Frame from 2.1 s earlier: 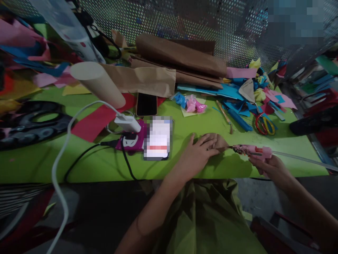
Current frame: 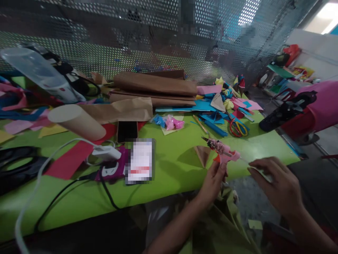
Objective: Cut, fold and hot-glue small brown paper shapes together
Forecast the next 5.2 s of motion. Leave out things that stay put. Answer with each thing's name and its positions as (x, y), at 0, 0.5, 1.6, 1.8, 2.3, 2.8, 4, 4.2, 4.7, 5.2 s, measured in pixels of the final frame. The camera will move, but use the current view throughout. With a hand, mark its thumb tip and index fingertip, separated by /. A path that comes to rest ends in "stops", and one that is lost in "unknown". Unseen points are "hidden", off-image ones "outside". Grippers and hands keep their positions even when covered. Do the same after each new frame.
pink hot glue gun: (224, 152) (225, 153) (226, 153) (226, 153) (226, 153) (226, 153) (275, 154) (272, 156) (252, 157) (236, 157)
small brown paper cone: (202, 154) (202, 154) (202, 154) (202, 154) (202, 154) (202, 154) (228, 142) (225, 146) (198, 155) (204, 153)
left hand: (225, 164)/(226, 171) (226, 164)/(226, 170) (227, 166)/(225, 172) (227, 166)/(226, 172) (227, 166)/(227, 170) (228, 166)/(228, 169) (226, 145)/(231, 132) (222, 146)/(228, 146) (202, 150)/(202, 153) (198, 154)/(206, 150)
right hand: (250, 171)/(249, 167) (244, 163)/(243, 162) (244, 163)/(243, 162) (244, 163)/(243, 162) (243, 163)/(243, 162) (244, 162)/(243, 161) (273, 159)/(263, 156) (269, 161)/(259, 158) (252, 161)/(242, 164) (236, 163)/(231, 170)

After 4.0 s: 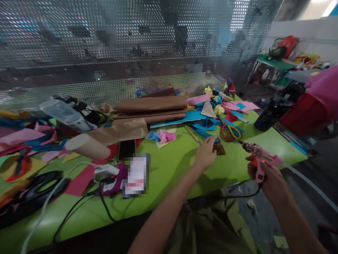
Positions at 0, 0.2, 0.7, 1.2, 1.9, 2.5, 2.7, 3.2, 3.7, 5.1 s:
pink hot glue gun: (262, 155) (261, 157) (240, 161) (223, 163) (222, 160) (223, 160) (223, 160) (224, 160) stops
small brown paper cone: (219, 147) (218, 152) (190, 166) (188, 165) (180, 165) (180, 165) (180, 165) (180, 165) (179, 166) (176, 167)
left hand: (214, 151)/(219, 138) (211, 153)/(218, 152) (191, 159)/(191, 161) (188, 163)/(197, 158) (195, 170)/(199, 159) stops
right hand: (260, 161)/(251, 158) (258, 163)/(249, 161) (239, 165)/(233, 169) (222, 169)/(221, 176) (220, 166)/(224, 176) (220, 166)/(225, 176) (219, 165)/(225, 175) (220, 166)/(227, 174) (221, 167)/(230, 176) (221, 163)/(228, 172)

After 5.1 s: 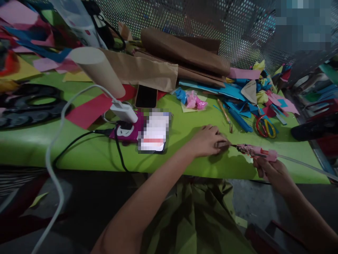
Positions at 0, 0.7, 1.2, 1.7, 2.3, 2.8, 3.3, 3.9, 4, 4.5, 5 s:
pink hot glue gun: (261, 153) (261, 152) (261, 151) (262, 149) (265, 148) (264, 148) (262, 148) stops
right hand: (256, 156)/(255, 168) (256, 156)/(255, 166) (256, 156)/(253, 163) (260, 153)/(251, 158) (264, 151)/(254, 153) (262, 152)/(252, 155) unknown

